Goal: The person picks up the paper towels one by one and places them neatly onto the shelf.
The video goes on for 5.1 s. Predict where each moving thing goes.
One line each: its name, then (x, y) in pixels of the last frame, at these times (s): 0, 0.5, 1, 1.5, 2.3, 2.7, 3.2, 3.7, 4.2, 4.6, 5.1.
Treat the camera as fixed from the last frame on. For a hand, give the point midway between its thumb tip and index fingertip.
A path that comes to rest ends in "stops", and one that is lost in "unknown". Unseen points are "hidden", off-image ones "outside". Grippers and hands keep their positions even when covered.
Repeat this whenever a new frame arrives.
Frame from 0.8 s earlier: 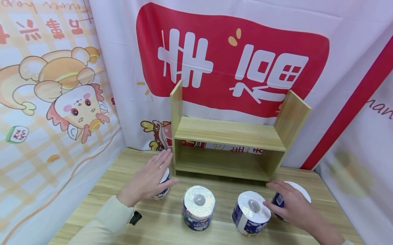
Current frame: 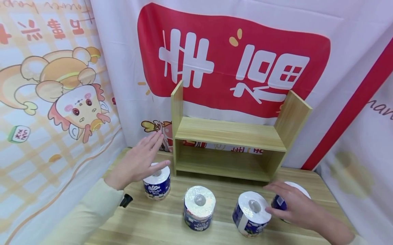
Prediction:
right hand: (260, 199) (257, 207) (255, 211) (256, 213) (254, 214) (252, 214) (251, 216) (250, 219) stops

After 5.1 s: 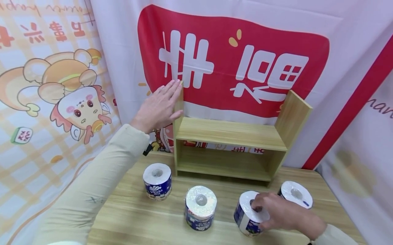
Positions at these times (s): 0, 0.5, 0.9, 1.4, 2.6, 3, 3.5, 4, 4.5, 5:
blue-wrapped paper roll: (252, 214) (252, 213) (252, 214) (251, 215) (253, 213) (254, 210) (252, 205) (252, 199) (250, 192) (248, 185)
right hand: (252, 220) (252, 220) (252, 219) (252, 219) (254, 217) (254, 214) (252, 209) (251, 202) (249, 194) (247, 187)

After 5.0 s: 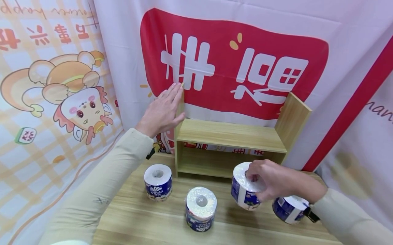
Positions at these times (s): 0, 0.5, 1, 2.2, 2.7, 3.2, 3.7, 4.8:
blue-wrapped paper roll: (248, 186) (245, 177) (242, 171) (234, 156) (232, 151) (228, 147) (223, 143) (214, 134)
right hand: (247, 188) (244, 180) (241, 173) (233, 155) (230, 150) (226, 146) (221, 141) (211, 134)

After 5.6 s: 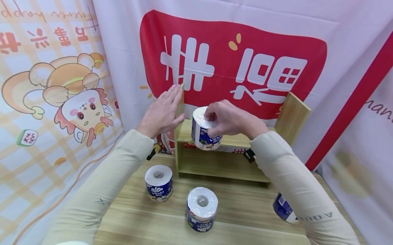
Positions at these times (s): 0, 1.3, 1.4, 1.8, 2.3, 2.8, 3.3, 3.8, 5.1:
blue-wrapped paper roll: (207, 129) (201, 122) (201, 122) (200, 123) stops
right hand: (202, 127) (196, 121) (195, 120) (195, 120) (194, 121) (193, 120) (193, 119) (197, 117) (228, 130)

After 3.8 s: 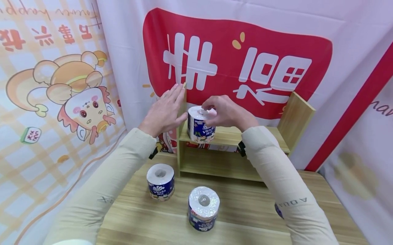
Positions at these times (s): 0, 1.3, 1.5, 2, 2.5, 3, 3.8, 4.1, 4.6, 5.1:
right hand: (200, 117) (231, 129) (238, 133) (251, 143) (264, 159) (271, 175) (286, 193) (291, 197) (296, 200) (296, 201)

